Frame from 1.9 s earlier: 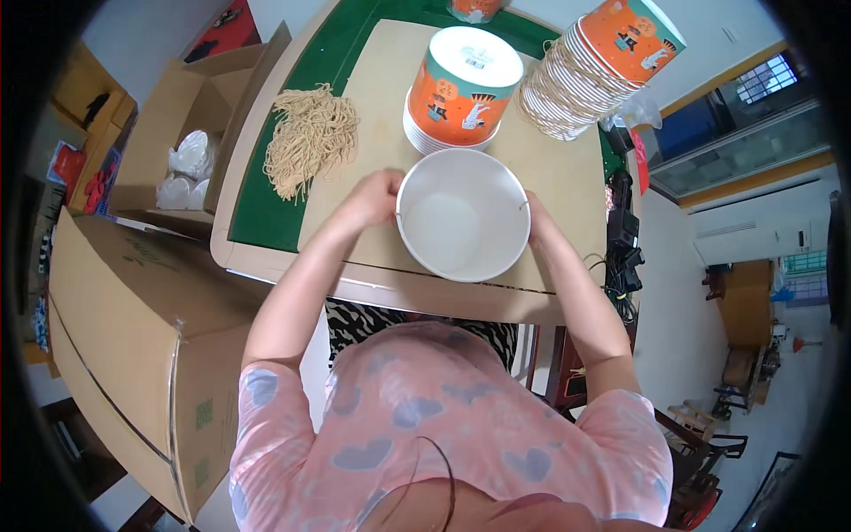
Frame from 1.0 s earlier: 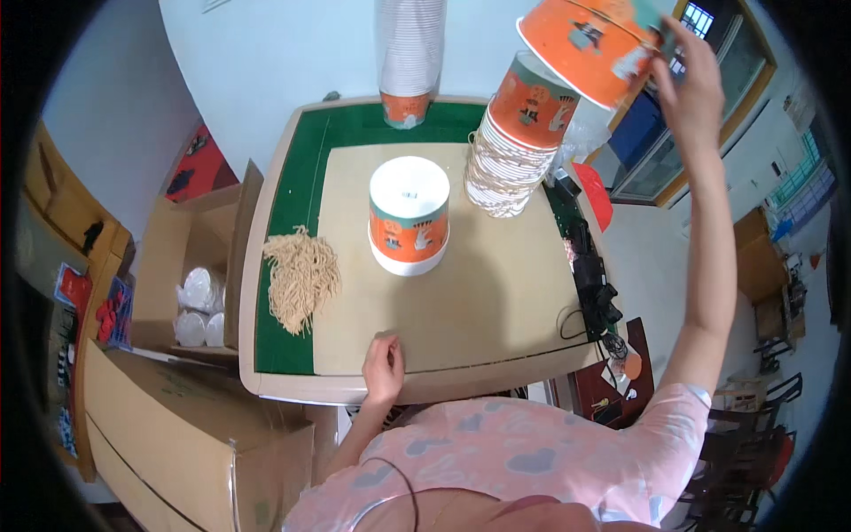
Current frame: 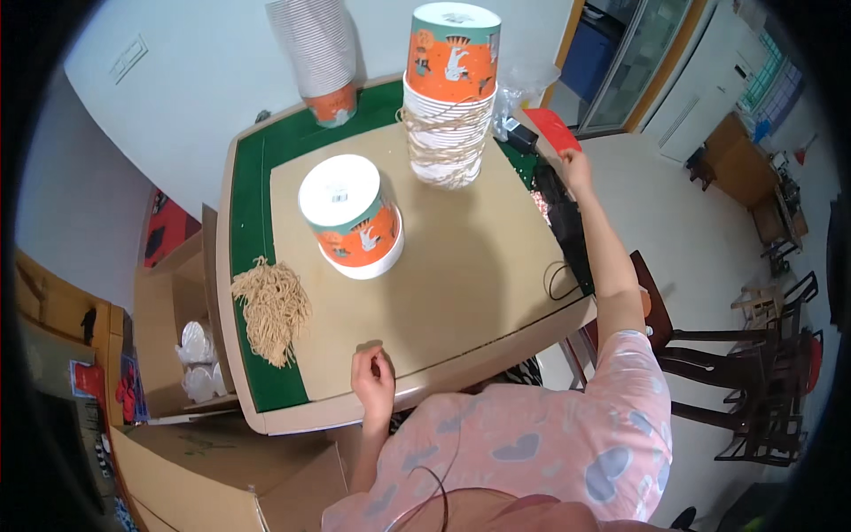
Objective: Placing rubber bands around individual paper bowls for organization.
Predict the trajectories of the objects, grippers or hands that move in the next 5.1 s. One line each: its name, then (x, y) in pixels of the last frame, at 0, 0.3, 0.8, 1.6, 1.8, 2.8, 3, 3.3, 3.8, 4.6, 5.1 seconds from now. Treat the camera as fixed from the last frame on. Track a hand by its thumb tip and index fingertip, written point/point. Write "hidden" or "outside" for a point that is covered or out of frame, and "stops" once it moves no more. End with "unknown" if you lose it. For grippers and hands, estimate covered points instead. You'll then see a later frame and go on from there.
orange printed paper bucket: (348, 209) (348, 209) (348, 209) (345, 214) (345, 216) (340, 191) (330, 177) (393, 342) (413, 330) (424, 308) (422, 307)
left hand: (378, 355)/(379, 351) (375, 365)/(375, 359) (374, 365)/(374, 359) (377, 358)/(378, 355) (383, 329)/(375, 309) (385, 294)/(381, 272) (384, 293)/(375, 271) (362, 341)/(356, 325) (362, 339)/(359, 327) (315, 348)/(310, 349) (313, 338)/(307, 341)
right hand: (563, 156)/(560, 153) (525, 159)/(535, 138) (525, 158)/(527, 132) (372, 216)/(369, 205) (368, 225)/(366, 213) (367, 201)/(372, 191) (400, 183)/(409, 173) (445, 277)/(440, 286) (443, 302)/(443, 284) (461, 298)/(458, 282) (458, 298)/(457, 284)

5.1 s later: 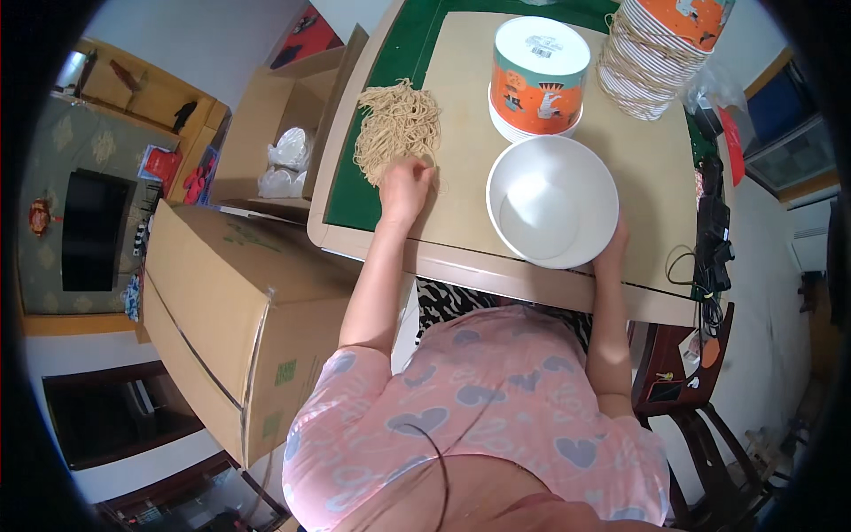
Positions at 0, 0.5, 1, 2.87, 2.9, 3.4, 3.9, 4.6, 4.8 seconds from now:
orange printed paper bucket: (553, 201) (554, 202) (554, 202) (554, 174) (548, 168) (557, 169) (568, 181) stops
single tan twine string: hidden (455, 240) (474, 286) (586, 219) (585, 218) (583, 224) (583, 266) (581, 265) (588, 258)
left hand: (429, 170)/(421, 170) (461, 269)/(459, 266) (475, 291)/(478, 279) (538, 227)/(556, 209) (526, 223)/(543, 206) (560, 227)/(564, 212) (589, 249)/(566, 274) (573, 267)/(573, 266) (579, 260)/(583, 258)
right hand: (592, 214)/(599, 200) (599, 282)/(602, 275) (509, 304)/(512, 303) (584, 225)/(580, 227) (584, 225)/(580, 226) (583, 234)/(583, 233) (592, 275)/(598, 272) (582, 273)/(587, 267) (586, 266)/(593, 261)

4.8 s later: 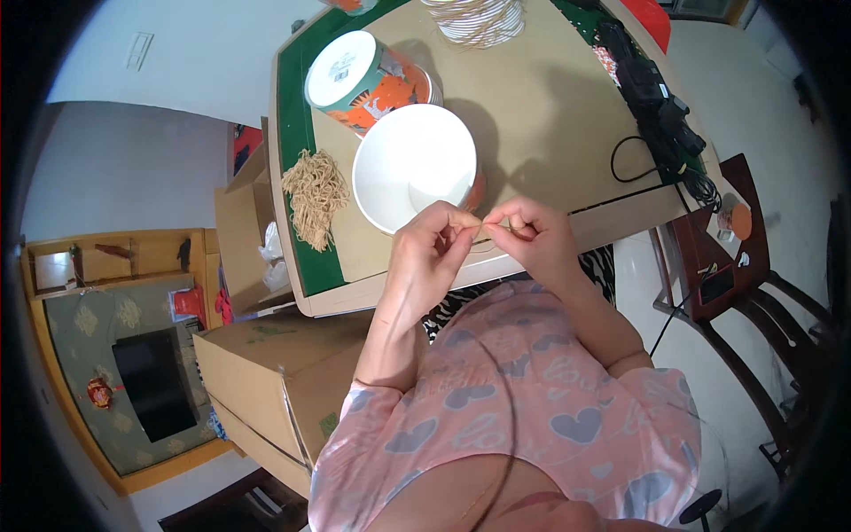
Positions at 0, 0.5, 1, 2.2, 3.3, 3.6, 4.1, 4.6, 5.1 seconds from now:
orange printed paper bucket: (418, 169) (417, 165) (417, 165) (382, 203) stops
single tan twine string: (481, 223) (478, 180) (477, 181) (483, 186) (477, 196) (472, 190) (463, 175) (465, 169) (468, 169)
left hand: (470, 232)/(472, 229) (455, 187)/(461, 171) (461, 186)/(463, 175) (479, 195)/(510, 177) (487, 227)/(488, 232) (460, 189)/(464, 196) (452, 187)/(454, 189) (469, 208)/(472, 190) (470, 201)/(471, 193)
right hand: (489, 230)/(490, 223) (488, 185)/(492, 181) (484, 185)/(487, 178) (490, 189)/(488, 187) (476, 176)/(474, 172) (482, 177)/(475, 175) (475, 161)/(472, 160) (472, 162)/(467, 162) (477, 169)/(472, 168)

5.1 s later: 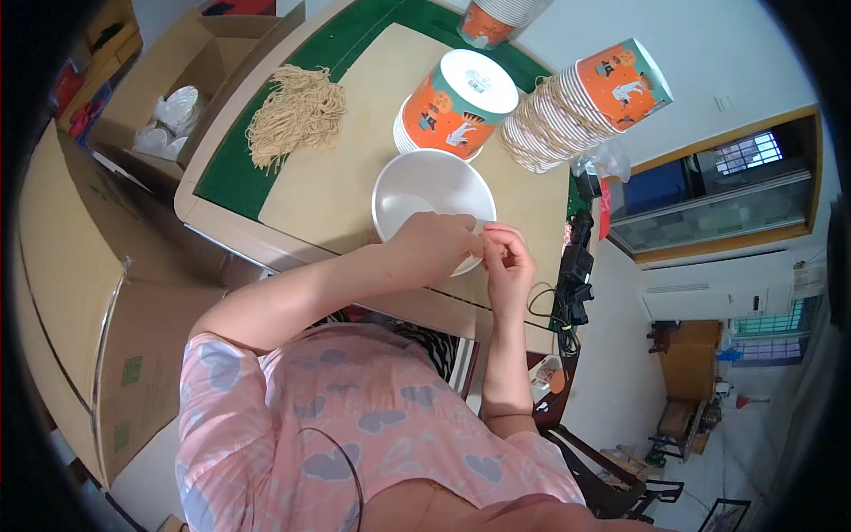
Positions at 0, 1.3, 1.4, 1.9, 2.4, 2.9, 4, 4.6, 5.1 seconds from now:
single tan twine string: (479, 234) (479, 244) (479, 243) (477, 242) (473, 234) (468, 234) (467, 223) (468, 225) (457, 232)
left hand: (463, 256)/(466, 251) (477, 246)/(474, 248) (477, 246)/(474, 248) (474, 244)/(475, 247) (465, 232)/(464, 231) (459, 227)/(455, 226) (460, 224)/(458, 216) (462, 225)/(465, 221) (452, 232)/(455, 224)
right hand: (481, 238)/(481, 236) (487, 250)/(488, 238) (485, 249)/(486, 238) (483, 245)/(485, 241) (473, 246)/(483, 234) (468, 242)/(479, 236) (470, 235)/(472, 231) (469, 237)/(472, 232) (463, 237)/(467, 233)

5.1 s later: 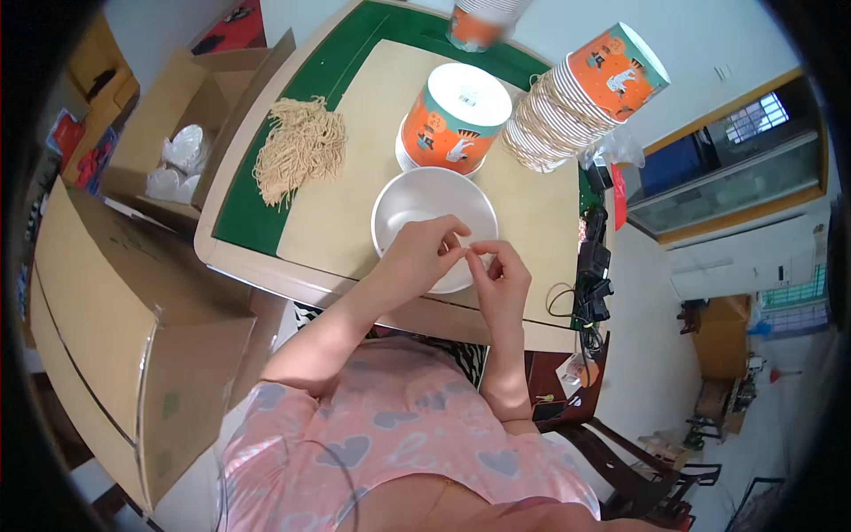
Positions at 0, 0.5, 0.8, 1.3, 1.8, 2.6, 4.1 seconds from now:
orange printed paper bucket: (433, 226) (433, 226) (433, 226) (433, 226) (436, 228) (449, 202) (425, 220)
single tan twine string: (465, 249) (461, 246) (468, 242) (484, 254) (449, 241) (443, 195) (413, 273)
left hand: (460, 250)/(462, 242) (453, 240)/(451, 235) (458, 242)/(456, 239) (477, 247)/(474, 244) (404, 217)/(406, 214) (412, 245)/(423, 241) outside
right hand: (471, 253)/(476, 249) (467, 253)/(471, 249) (475, 249)/(477, 243) (486, 264)/(488, 257) (495, 266)/(497, 262) (497, 253)/(489, 238) (446, 293)/(444, 289)

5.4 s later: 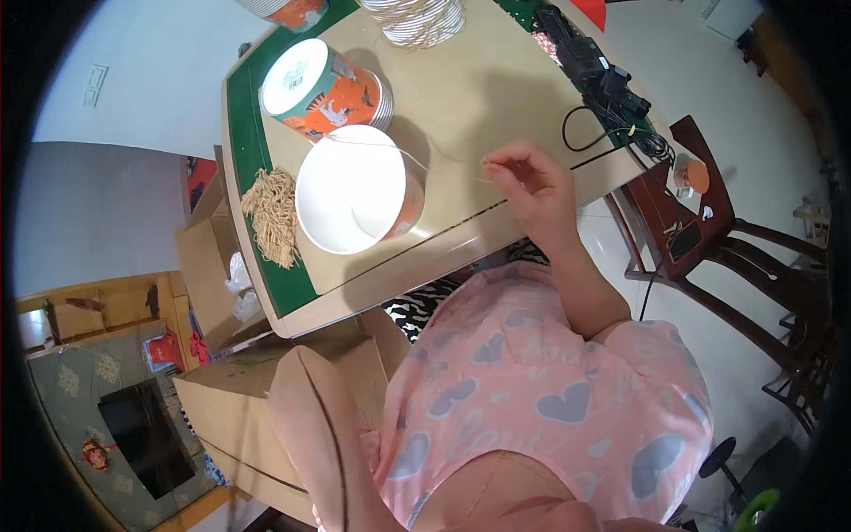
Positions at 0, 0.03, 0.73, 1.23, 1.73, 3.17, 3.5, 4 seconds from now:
orange printed paper bucket: (359, 189) (359, 189) (368, 188) (376, 176) (383, 175) (378, 165) stops
single tan twine string: (414, 160) (414, 162) (451, 150) (457, 129) (456, 124) (391, 280) (386, 281) (375, 273)
left hand: outside outside (384, 250)/(382, 223) (407, 214)/(396, 196) (385, 222)/(383, 209) (430, 207)/(427, 186) (434, 205)/(432, 186) (422, 195)/(424, 179)
right hand: (487, 171)/(489, 163) (488, 171)/(490, 164) (529, 162)/(530, 154) (524, 167)/(526, 164) (512, 177)/(513, 171) (451, 205)/(452, 205) (445, 196)/(446, 196) (438, 195)/(438, 197)

